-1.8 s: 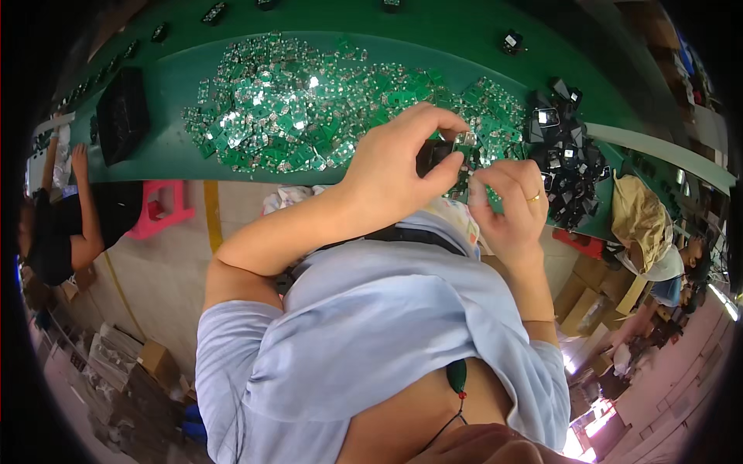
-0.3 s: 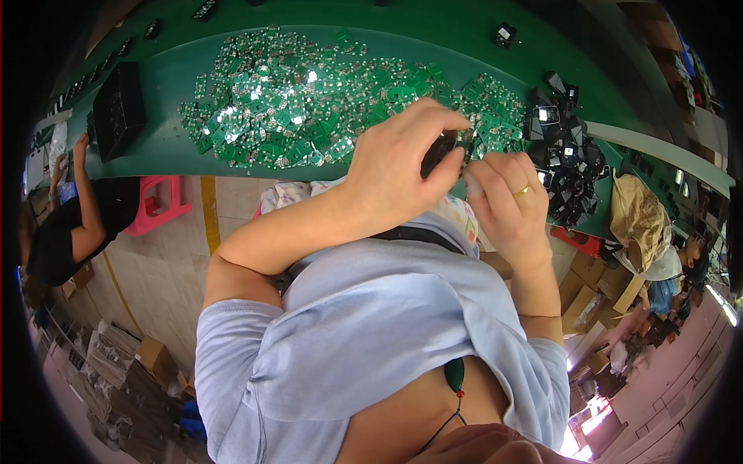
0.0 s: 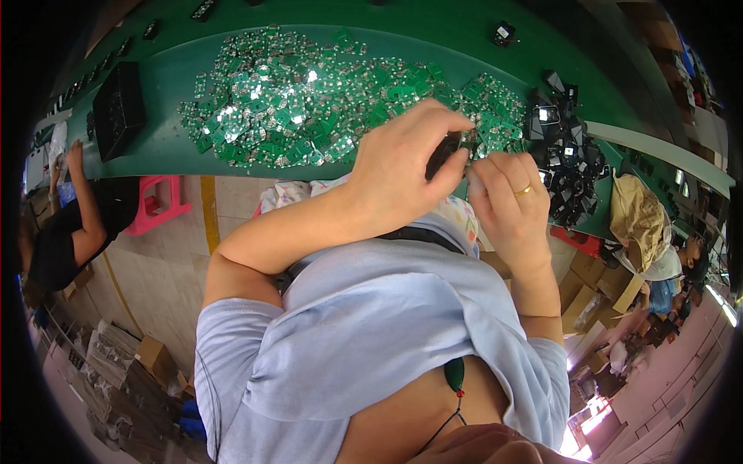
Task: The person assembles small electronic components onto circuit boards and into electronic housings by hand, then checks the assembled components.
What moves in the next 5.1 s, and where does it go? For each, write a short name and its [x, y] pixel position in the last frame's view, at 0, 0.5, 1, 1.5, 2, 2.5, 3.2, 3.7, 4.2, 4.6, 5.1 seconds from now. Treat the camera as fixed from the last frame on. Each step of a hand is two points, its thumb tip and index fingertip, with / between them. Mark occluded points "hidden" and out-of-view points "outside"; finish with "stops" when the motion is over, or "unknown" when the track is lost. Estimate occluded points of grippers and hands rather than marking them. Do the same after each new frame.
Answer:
black plastic housing: [442, 154] [430, 152] [441, 131] [452, 135] [437, 107] [443, 117] [444, 89] [436, 22] [406, 4] stops
green circuit board: [469, 142] [462, 137] [462, 122] [436, 148] [434, 137] [459, 134] [443, 86] [436, 21] [406, 1] stops
black plastic housing: [503, 34] [503, 34] [503, 34] [503, 34] [503, 34] [503, 34] [503, 34] [481, 35] [450, 55] [402, 100] [440, 113]
left hand: [454, 150]/[467, 124] [450, 148]/[453, 119] [452, 132]/[453, 100] [440, 142]/[444, 117] [433, 110]/[424, 99] [429, 112]/[425, 98] [435, 97]/[424, 78] [430, 18]/[423, 22] [460, 53]/[452, 32] [394, 92]/[391, 87] [430, 104]/[430, 95]
right hand: [476, 182]/[477, 160] [483, 161]/[485, 134] [463, 134]/[460, 121] [449, 167]/[450, 148] [445, 157]/[451, 137] [463, 134]/[470, 125] [448, 114]/[457, 90] [482, 39]/[499, 52] [460, 55]/[461, 46] [473, 98]/[466, 76] [466, 99]/[464, 90]

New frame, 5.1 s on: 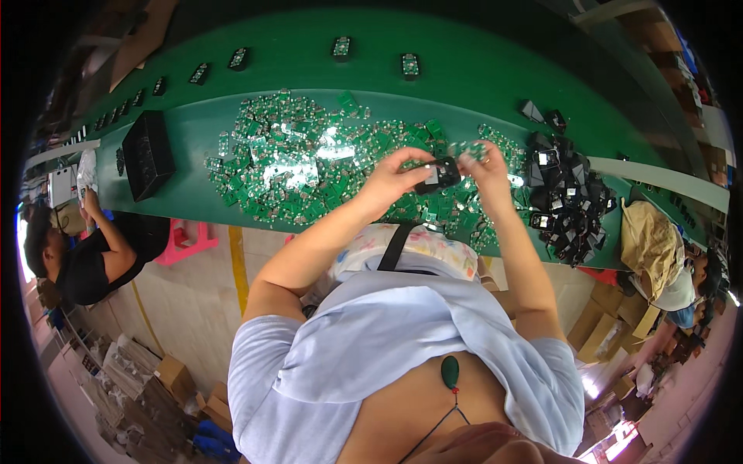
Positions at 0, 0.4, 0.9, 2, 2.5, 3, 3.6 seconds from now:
black plastic housing: [438, 175] [439, 211] [434, 206] [418, 216] [415, 233] [409, 229] [407, 231]
green circuit board: [468, 152] [455, 188] [432, 202] [438, 204] [446, 219] [446, 221] [439, 208]
left hand: [427, 168]/[428, 158] [427, 199]/[428, 188] [425, 196]/[423, 181] [435, 212]/[437, 193] [436, 215]/[441, 209] [439, 220]/[444, 210] [431, 210]/[439, 191]
right hand: [465, 155]/[463, 146] [458, 193]/[455, 188] [452, 217]/[463, 203] [443, 217]/[450, 206] [451, 223]/[456, 218] [456, 226]/[462, 224] [449, 228]/[452, 227]

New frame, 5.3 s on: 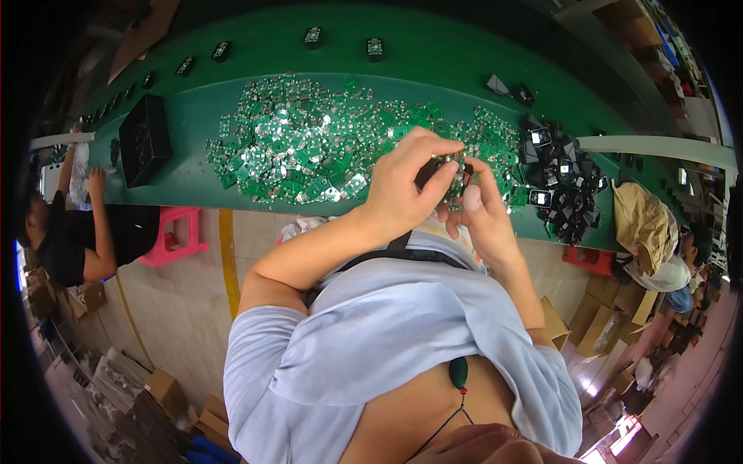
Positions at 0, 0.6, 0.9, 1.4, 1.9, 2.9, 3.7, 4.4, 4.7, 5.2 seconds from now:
black plastic housing: [432, 173] [428, 154] [430, 155] [453, 149] [459, 132] [425, 62] [402, 54] stops
green circuit board: [457, 168] [456, 151] [467, 159] [449, 161] [463, 128] [426, 59] [402, 52] stops
black plastic housing: [497, 86] [497, 86] [497, 86] [497, 86] [497, 86] [482, 81] [433, 124] [435, 134] [437, 132] [443, 140]
green circuit board: hidden hidden hidden hidden hidden hidden [485, 106] [478, 115] [478, 110] [478, 137]
left hand: [453, 164]/[457, 146] [444, 151]/[446, 128] [432, 157]/[437, 132] [444, 157]/[440, 147] [451, 150]/[439, 134] [428, 65]/[417, 63] [431, 135]/[427, 126] [427, 135]/[421, 132] [428, 131]/[424, 128] [439, 136]/[433, 132]
right hand: [465, 178]/[457, 161] [455, 156]/[450, 145] [481, 169]/[484, 150] [459, 183]/[459, 170] [461, 154]/[465, 145] [479, 92]/[487, 85] [446, 143]/[445, 133] [481, 128]/[488, 119] [482, 121]/[487, 115] [479, 142]/[485, 132]

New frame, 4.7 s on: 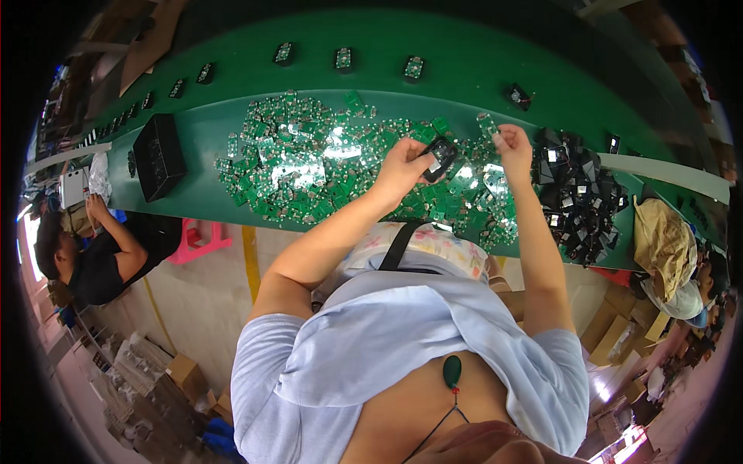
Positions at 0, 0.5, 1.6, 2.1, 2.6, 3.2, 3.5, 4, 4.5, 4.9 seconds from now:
black plastic housing: [438, 159] [443, 169] [435, 186] [421, 199] [421, 205] [427, 214] stops
green circuit board: [489, 126] [474, 177] [463, 195] [449, 210] stops
left hand: [432, 155]/[429, 150] [441, 163]/[436, 156] [448, 198]/[456, 194] [447, 207]/[449, 194] [444, 199]/[446, 190] [450, 205]/[453, 199] stops
right hand: [495, 136]/[500, 129] [479, 176]/[488, 163] [465, 202]/[471, 199] [462, 216]/[467, 212] [463, 221]/[463, 216] [463, 230]/[464, 227] stops

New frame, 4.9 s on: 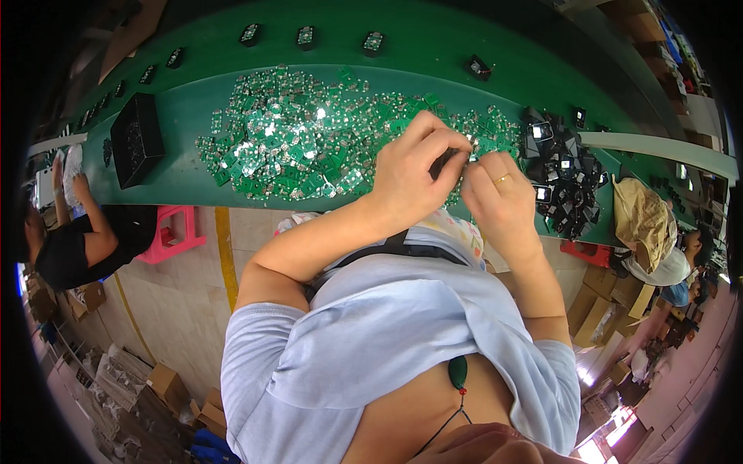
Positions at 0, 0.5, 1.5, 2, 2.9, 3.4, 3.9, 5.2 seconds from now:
black plastic housing: [441, 164] [444, 164] [438, 154] [430, 151] [427, 142] [427, 141] [432, 148] [432, 148]
green circuit board: [474, 151] [476, 152] [470, 146] [467, 146] [464, 143] [462, 145] [467, 143] [468, 134]
left hand: [464, 153]/[464, 147] [464, 151]/[466, 144] [460, 147]/[460, 138] [454, 145]/[454, 137] [452, 140]/[453, 132] [452, 137]/[450, 132] [454, 139]/[455, 132] [456, 139]/[456, 130]
right hand: [470, 182]/[476, 176] [471, 179]/[477, 176] [474, 171]/[479, 169] [468, 170]/[473, 164] [467, 165]/[474, 159] [468, 162]/[468, 151] [470, 163]/[475, 158] [492, 157]/[486, 131]

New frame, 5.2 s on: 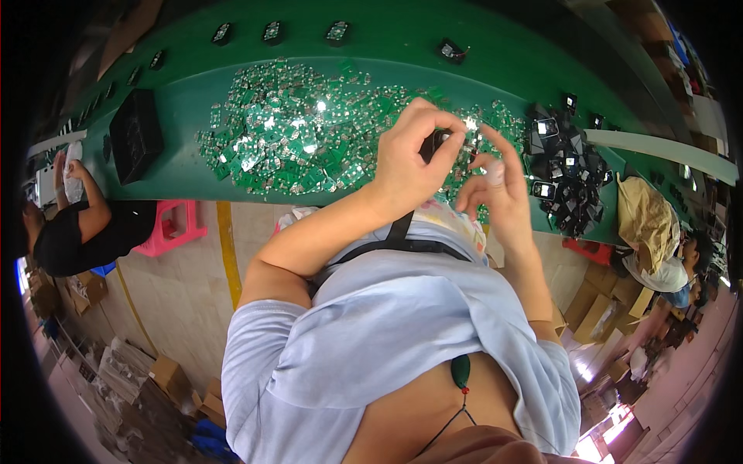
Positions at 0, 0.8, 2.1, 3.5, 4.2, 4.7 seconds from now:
black plastic housing: [434, 145] [447, 146] [456, 134] stops
green circuit board: [471, 131] [476, 125] [468, 148] [457, 165] [456, 163] [456, 154]
left hand: [458, 136]/[459, 127] [466, 145]/[463, 122] [458, 152]/[467, 115] [447, 147]/[461, 121] [446, 150]/[458, 125] [451, 141]/[448, 121]
right hand: [496, 156]/[490, 128] [488, 144]/[483, 128] [489, 163]/[498, 144] [477, 161]/[480, 149] [474, 163]/[482, 146] [460, 168]/[467, 157]

